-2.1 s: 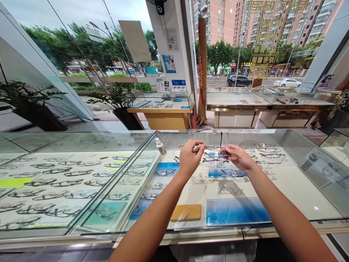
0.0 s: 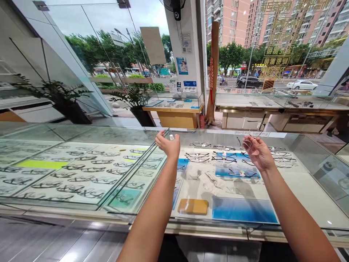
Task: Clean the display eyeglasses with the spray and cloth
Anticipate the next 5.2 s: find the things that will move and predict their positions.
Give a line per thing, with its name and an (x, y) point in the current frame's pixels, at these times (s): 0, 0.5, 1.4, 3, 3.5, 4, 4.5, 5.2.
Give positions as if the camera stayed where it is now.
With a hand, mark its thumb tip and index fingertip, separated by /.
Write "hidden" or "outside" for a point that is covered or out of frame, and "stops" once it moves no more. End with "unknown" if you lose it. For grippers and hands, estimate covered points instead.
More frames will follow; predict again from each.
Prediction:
thin metal-frame eyeglasses: (249, 143) (250, 142) (226, 156) (230, 152) (231, 151) (232, 151) (237, 147) (237, 147)
beige cleaning cloth: (193, 175) (193, 175) (193, 175) (193, 175) (193, 175) (193, 175) (193, 175) (213, 177)
small white spray bottle: (172, 141) (175, 138) (215, 153) (214, 151) (173, 141) stops
left hand: (175, 136)/(164, 131) (181, 136)/(179, 138) (215, 142)/(212, 162) (218, 148)/(213, 158) (177, 145)/(174, 140) (180, 143)/(166, 138) (214, 154)/(212, 154) (214, 177)/(212, 172)
right hand: (252, 139)/(253, 140) (247, 140)/(249, 142) (222, 158)/(223, 161) (231, 151)/(230, 155) (232, 149)/(232, 153) (232, 149)/(232, 153) (237, 145)/(237, 149) (237, 146)/(239, 150)

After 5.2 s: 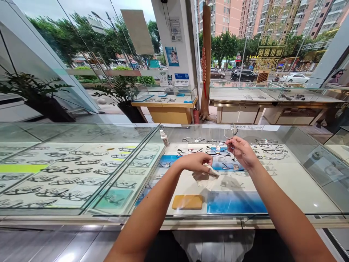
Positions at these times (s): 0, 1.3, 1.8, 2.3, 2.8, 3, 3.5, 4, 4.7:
thin metal-frame eyeglasses: (231, 141) (226, 143) (227, 143) (224, 144) (223, 144) (225, 144) (225, 145) (221, 148) (220, 151)
beige cleaning cloth: (207, 172) (223, 152) (222, 154) (224, 158) (220, 155) (222, 156) (220, 156) (212, 144) (212, 149)
left hand: (208, 172)/(207, 167) (228, 151)/(225, 155) (229, 152)/(227, 149) (229, 154)/(226, 157) (224, 148)/(215, 159) (224, 150)/(217, 161) (225, 150)/(219, 157) (206, 136)/(213, 144) (221, 149)/(218, 149)
right hand: (231, 140)/(232, 144) (226, 144)/(227, 147) (225, 144)/(223, 141) (226, 144)/(225, 148) (223, 147)/(224, 150) (225, 145)/(226, 149) (224, 146)/(222, 147) (220, 149)/(222, 153) (218, 156)/(217, 162)

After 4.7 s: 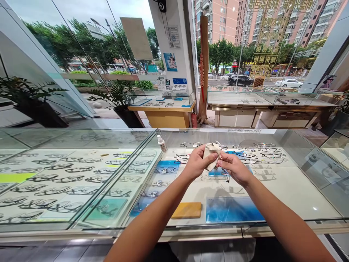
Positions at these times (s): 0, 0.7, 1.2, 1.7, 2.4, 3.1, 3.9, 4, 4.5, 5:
thin metal-frame eyeglasses: (219, 156) (229, 151) (233, 147) (232, 149) (219, 155) (215, 103) (223, 109) (222, 109) (220, 110) (218, 108)
beige cleaning cloth: (211, 155) (208, 157) (221, 194) stops
left hand: (219, 154)/(217, 154) (210, 142)/(207, 152) (230, 189)/(222, 188) (212, 149)/(213, 152) (221, 159)/(217, 144) (204, 107)/(185, 96) (202, 115)/(194, 100) (202, 114)/(194, 98) (202, 116)/(191, 102) (202, 115)/(189, 101)
right hand: (217, 161)/(216, 167) (231, 149)/(231, 153) (234, 144)/(235, 149) (233, 145)/(233, 150) (227, 155)/(228, 161) (235, 117)/(237, 99) (243, 123)/(251, 106) (242, 123)/(251, 106) (240, 118)/(245, 103) (239, 118)/(244, 102)

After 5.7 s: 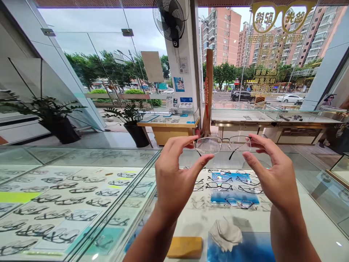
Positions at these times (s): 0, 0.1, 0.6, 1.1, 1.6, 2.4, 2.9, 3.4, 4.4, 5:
left hand: (212, 152)/(200, 137) (212, 152)/(200, 137) (213, 151)/(200, 136) (210, 149)/(199, 133) (209, 148)/(199, 133) (213, 152)/(200, 138) (210, 149)/(195, 130) (209, 151)/(191, 130) (213, 154)/(189, 133) (215, 153)/(193, 131)
right hand: (244, 151)/(247, 135) (244, 151)/(247, 134) (243, 150)/(245, 135) (243, 151)/(248, 135) (243, 151)/(248, 135) (240, 149)/(242, 132) (242, 150)/(251, 128) (236, 155)/(254, 133) (257, 140)/(248, 135) (258, 139)/(249, 140)

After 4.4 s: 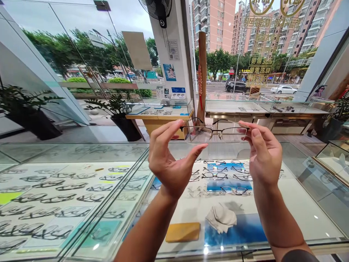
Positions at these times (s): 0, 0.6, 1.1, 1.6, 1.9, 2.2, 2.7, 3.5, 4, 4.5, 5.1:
thin metal-frame eyeglasses: (216, 132) (219, 133) (217, 133) (212, 135) (213, 138) (218, 152) (210, 157) (189, 155) (192, 159) (191, 160) hidden
eyeglasses with dark temples and tag: hidden hidden hidden hidden hidden hidden hidden hidden hidden (198, 153) (206, 146)
left hand: (207, 145)/(181, 123) (209, 143)/(185, 121) (208, 145)/(185, 118) (207, 146)/(180, 123) (194, 137)/(193, 120) (208, 147)/(218, 139) (204, 149)/(208, 150) (156, 175)/(156, 175) (156, 175)/(157, 175) (156, 175)/(156, 177) (154, 171)/(156, 173)
right hand: (252, 129)/(243, 125) (253, 129)/(244, 130) (249, 129)/(242, 130) (242, 129)/(235, 132) (239, 145)/(233, 133) (218, 159)/(211, 147) (212, 160)/(208, 155) (193, 156)/(193, 157) (193, 161)/(195, 162) (194, 156)/(197, 160) (208, 148)/(204, 149)

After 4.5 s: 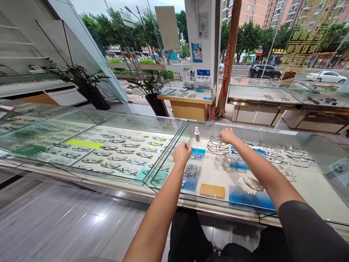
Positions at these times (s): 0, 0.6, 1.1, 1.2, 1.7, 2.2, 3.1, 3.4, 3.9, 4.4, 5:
eyeglasses with dark temples and tag: (222, 135) (233, 129) (244, 137) (241, 139) (240, 142) (236, 147) (239, 149) (244, 149) (241, 149) (247, 145) (256, 142)
left hand: (188, 147)/(188, 149) (188, 143)/(189, 145) (230, 142)/(230, 144) (230, 144)/(229, 146) (240, 142)/(236, 145) (239, 148)/(236, 152) (242, 150)/(234, 152) (234, 142)/(229, 146) (229, 137)/(226, 142) (231, 138)/(224, 138) (233, 141)/(232, 144)
right hand: (219, 137)/(220, 141) (235, 131)/(231, 131) (247, 140)/(241, 141) (246, 142)/(240, 142) (244, 149)/(239, 143) (243, 154)/(237, 145) (241, 149)/(241, 151) (246, 148)/(248, 151) (245, 149)/(247, 151) (251, 144)/(250, 148) (260, 137)/(255, 140)

